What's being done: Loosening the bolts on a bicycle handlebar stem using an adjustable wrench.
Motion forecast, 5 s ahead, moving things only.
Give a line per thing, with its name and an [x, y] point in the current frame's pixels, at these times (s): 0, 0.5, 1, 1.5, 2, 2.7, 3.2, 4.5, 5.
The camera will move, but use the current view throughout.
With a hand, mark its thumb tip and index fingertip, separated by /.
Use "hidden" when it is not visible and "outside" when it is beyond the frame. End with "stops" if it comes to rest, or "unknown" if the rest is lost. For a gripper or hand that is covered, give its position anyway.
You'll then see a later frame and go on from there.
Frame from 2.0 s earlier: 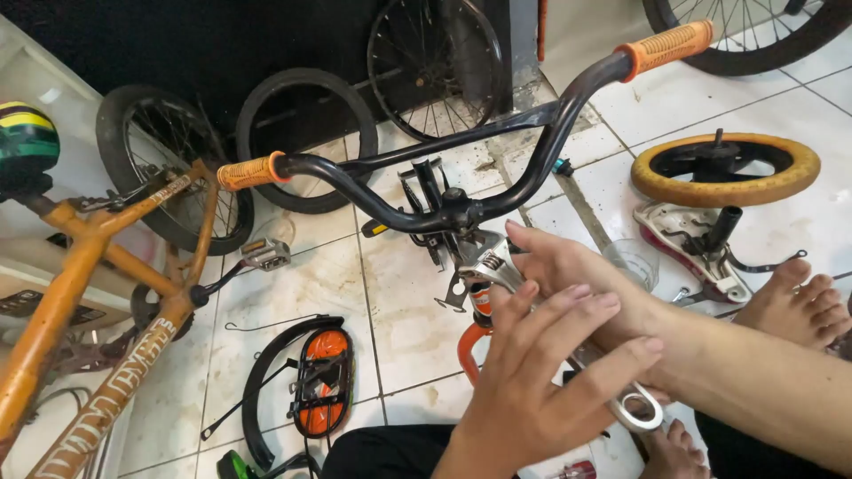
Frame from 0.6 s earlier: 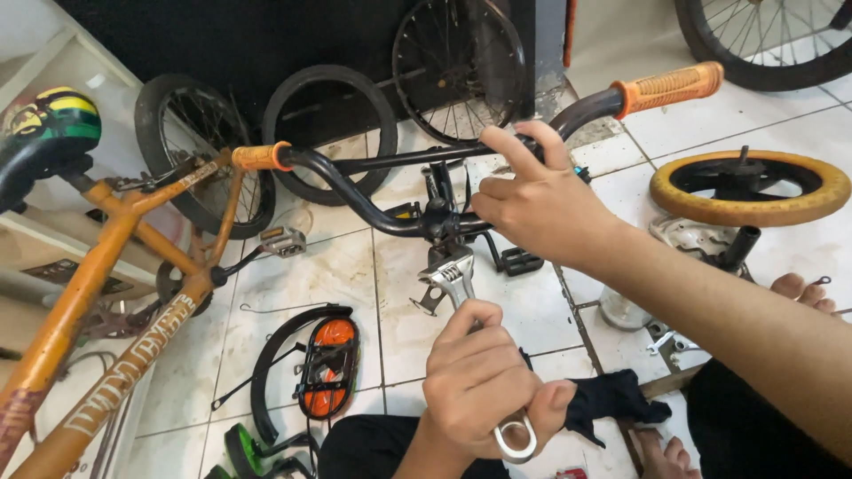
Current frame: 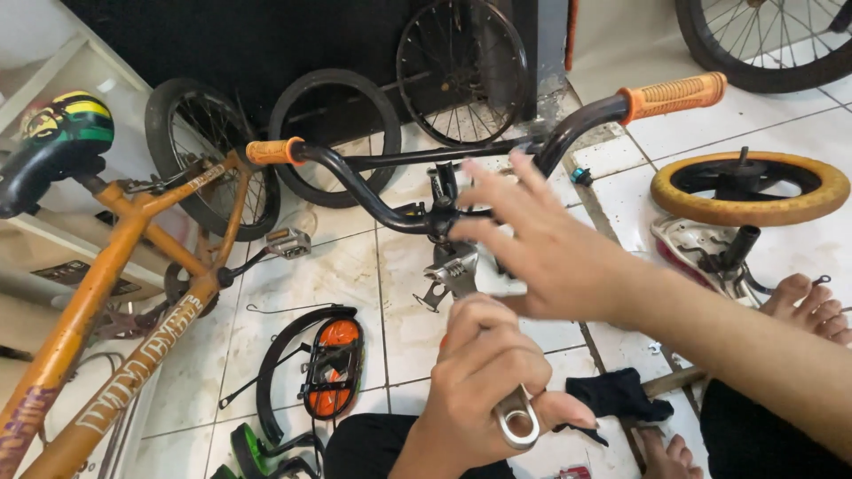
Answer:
silver adjustable wrench: [485, 339] [491, 330] [552, 291] [645, 178] [665, 170] [662, 154] [637, 152] [663, 160] [670, 169]
small bicycle with black handlebar and orange fork: [442, 221] [442, 221] [464, 211] [491, 198] [513, 192] [520, 185] [530, 180] stops
left hand: [593, 417]/[535, 391] [420, 477]/[456, 268] [471, 224]/[439, 199] [514, 213]/[458, 228] [531, 211]/[477, 228] [538, 196]/[483, 230] [553, 199]/[490, 224] [554, 219]/[489, 211] [555, 219]/[487, 221]
right hand: [487, 294]/[453, 236] [437, 369]/[483, 366] [523, 291]/[560, 334] [706, 83]/[680, 170] [745, 95]/[713, 152] [738, 75]/[701, 137] [687, 97]/[668, 134] [714, 99]/[693, 152] [724, 102]/[710, 155]

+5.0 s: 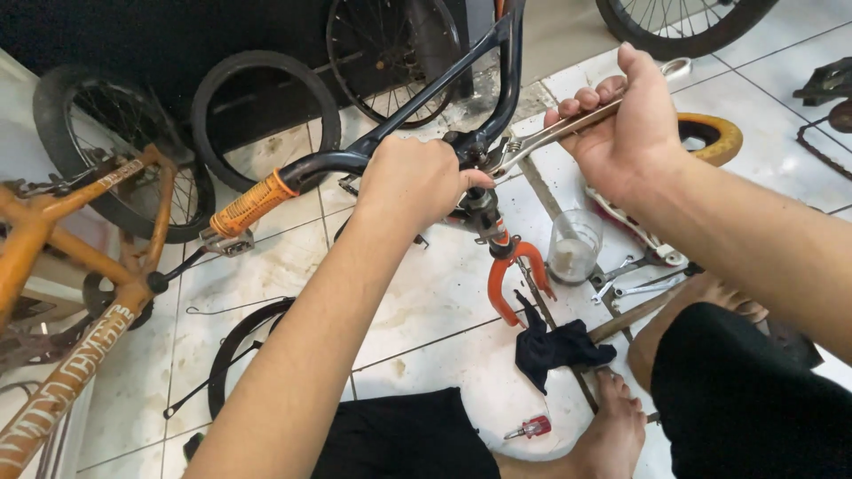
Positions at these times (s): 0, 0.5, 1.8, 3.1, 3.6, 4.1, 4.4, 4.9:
silver adjustable wrench: [586, 118] [585, 126] [592, 157] [548, 218] [605, 109] [581, 103] [568, 90] [549, 101]
small bicycle with black handlebar and orange fork: [469, 146] [469, 149] [462, 156] [469, 133] [466, 126] stops
left hand: [490, 182]/[426, 191] [495, 180]/[429, 186] [358, 165]/[319, 193] [376, 151]/[342, 160] [381, 143]/[328, 164] [380, 146]/[344, 153] [378, 148]/[345, 151] [375, 149]/[336, 161]
right hand: [625, 50]/[617, 99] [639, 74]/[621, 106] [652, 107]/[634, 162] [541, 213]/[556, 253] [682, 43]/[661, 89] [628, 41]/[629, 73] [607, 25]/[614, 53] [570, 42]/[584, 64]

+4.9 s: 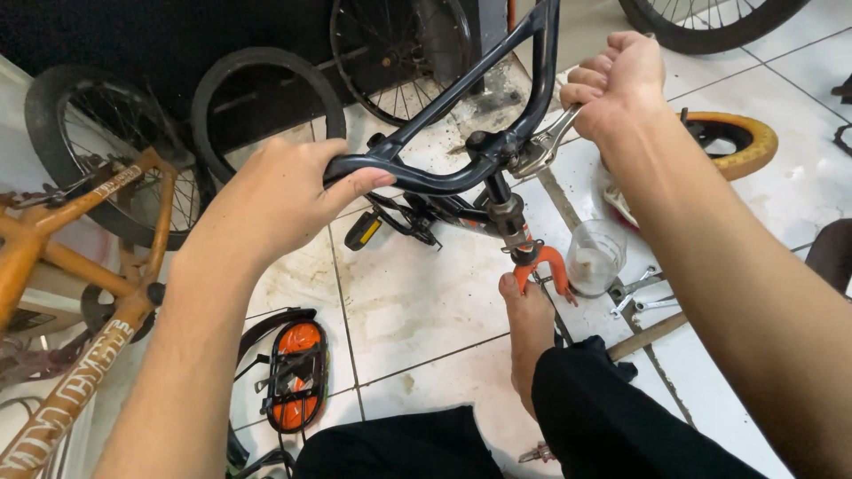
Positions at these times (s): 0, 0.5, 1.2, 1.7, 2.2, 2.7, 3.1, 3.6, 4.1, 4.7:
silver adjustable wrench: [580, 109] [590, 112] [694, 202] [662, 112] [614, 114] [598, 115] [613, 112] [610, 122] [636, 142] [606, 216]
small bicycle with black handlebar and orange fork: [490, 150] [493, 147] [502, 131] [498, 138] [485, 139] [489, 138] [489, 139] [486, 140] [491, 148] [492, 148]
left hand: [389, 176]/[343, 186] [391, 172]/[350, 169] [409, 157]/[368, 162] [391, 166]/[363, 174] [388, 152]/[341, 171] [393, 152]/[340, 181] [394, 149]/[344, 166] [389, 155]/[332, 185] [393, 172]/[365, 182] [397, 168]/[332, 196]
right hand: [606, 43]/[624, 69] [633, 44]/[640, 78] outside/[782, 205] [785, 16]/[737, 87] [682, 44]/[679, 90] [656, 44]/[648, 95] [683, 42]/[671, 96] [678, 57]/[669, 109] [722, 70]/[694, 133] [655, 196]/[634, 255]

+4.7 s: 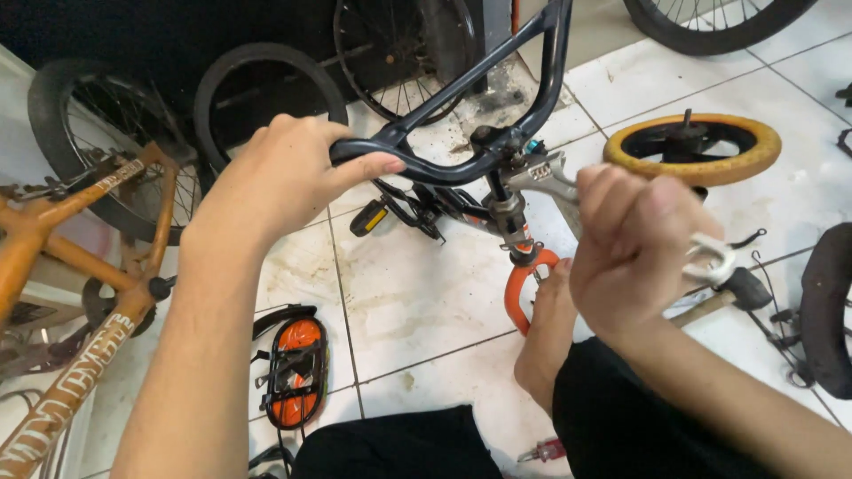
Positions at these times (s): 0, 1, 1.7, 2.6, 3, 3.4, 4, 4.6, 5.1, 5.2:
silver adjustable wrench: [607, 213] [526, 275] [613, 115] [602, 118] [613, 126] [571, 228] [461, 259] [503, 262] [647, 141] [638, 141]
left hand: [401, 165]/[336, 191] [403, 161]/[321, 190] [405, 160]/[354, 163] [402, 160]/[348, 175] [403, 162]/[360, 152] [408, 161]/[353, 166] [397, 171]/[331, 189] [396, 170]/[345, 172] [478, 159]/[480, 117] [501, 168]/[510, 123]
right hand: [655, 193]/[634, 251] [472, 304]/[514, 340] [706, 19]/[693, 81] [691, 24]/[675, 85] [725, 35]/[693, 100] [547, 242]/[565, 278] [384, 300]/[430, 304] [443, 279]/[496, 314] [795, 44]/[712, 113] [778, 45]/[703, 108]

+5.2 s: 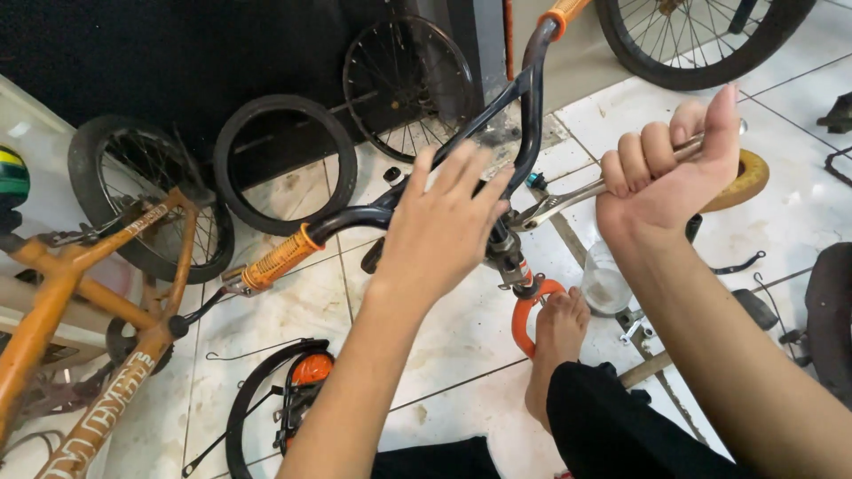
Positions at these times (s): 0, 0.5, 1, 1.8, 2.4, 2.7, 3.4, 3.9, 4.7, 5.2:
silver adjustable wrench: [623, 177] [603, 161] [597, 160] [625, 179] [652, 204] [665, 219] [627, 260] [585, 300] [625, 249] [602, 234]
small bicycle with black handlebar and orange fork: [490, 194] [495, 205] [491, 203] [490, 198] [492, 207] [494, 199] [491, 196] [490, 181] [471, 181] [462, 178]
left hand: [503, 203]/[509, 164] [461, 208]/[504, 152] [508, 234]/[500, 158] [513, 218]/[496, 151] [475, 211]/[496, 156] [468, 211]/[498, 153] [468, 238]/[498, 154] [465, 226]/[504, 136] [426, 216]/[486, 146] [490, 179]/[480, 153]
right hand: [732, 97]/[677, 148] [719, 77]/[668, 125] [706, 69]/[659, 131] [762, 122]/[693, 178] [718, 203]/[691, 213] [692, 208]/[621, 212] [608, 259]/[629, 274] [556, 292]/[539, 298] [595, 245]/[577, 262] [585, 229]/[567, 248]

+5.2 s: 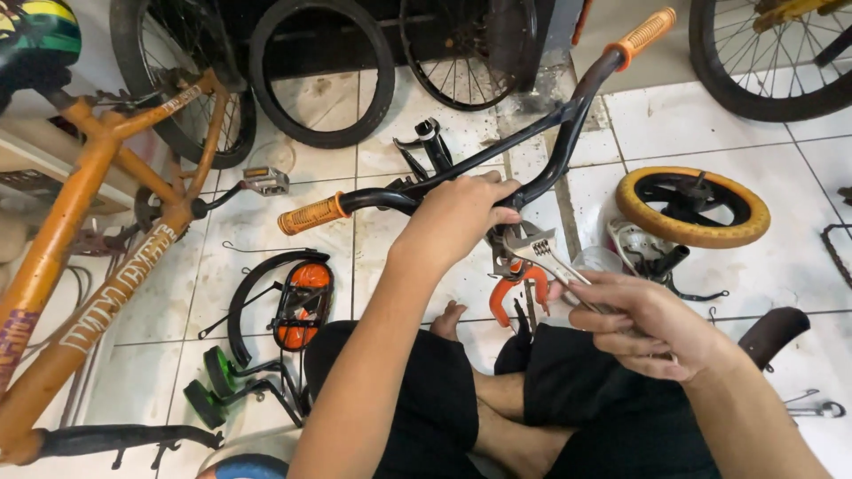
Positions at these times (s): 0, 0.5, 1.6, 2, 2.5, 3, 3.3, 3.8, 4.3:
silver adjustable wrench: [586, 293] [613, 261] [608, 261] [613, 261] [574, 303] [553, 328] [583, 302] [603, 283] [601, 280]
small bicycle with black handlebar and orange fork: [497, 205] [500, 207] [500, 208] [504, 208] [512, 205] [513, 209] stops
left hand: [518, 218]/[518, 186] [546, 230]/[519, 190] [516, 257]/[522, 187] [523, 246]/[519, 196] [482, 240]/[523, 184] [480, 260]/[524, 198] [488, 266]/[522, 199] [499, 269]/[533, 187] [555, 268]/[532, 186]
right hand: [576, 284]/[557, 294] [609, 251]/[597, 272] [601, 248]/[601, 270] [604, 250]/[603, 274] [557, 289]/[552, 303] [537, 309]/[539, 331] [572, 288]/[563, 310] [595, 273]/[591, 296] [586, 267]/[589, 291]

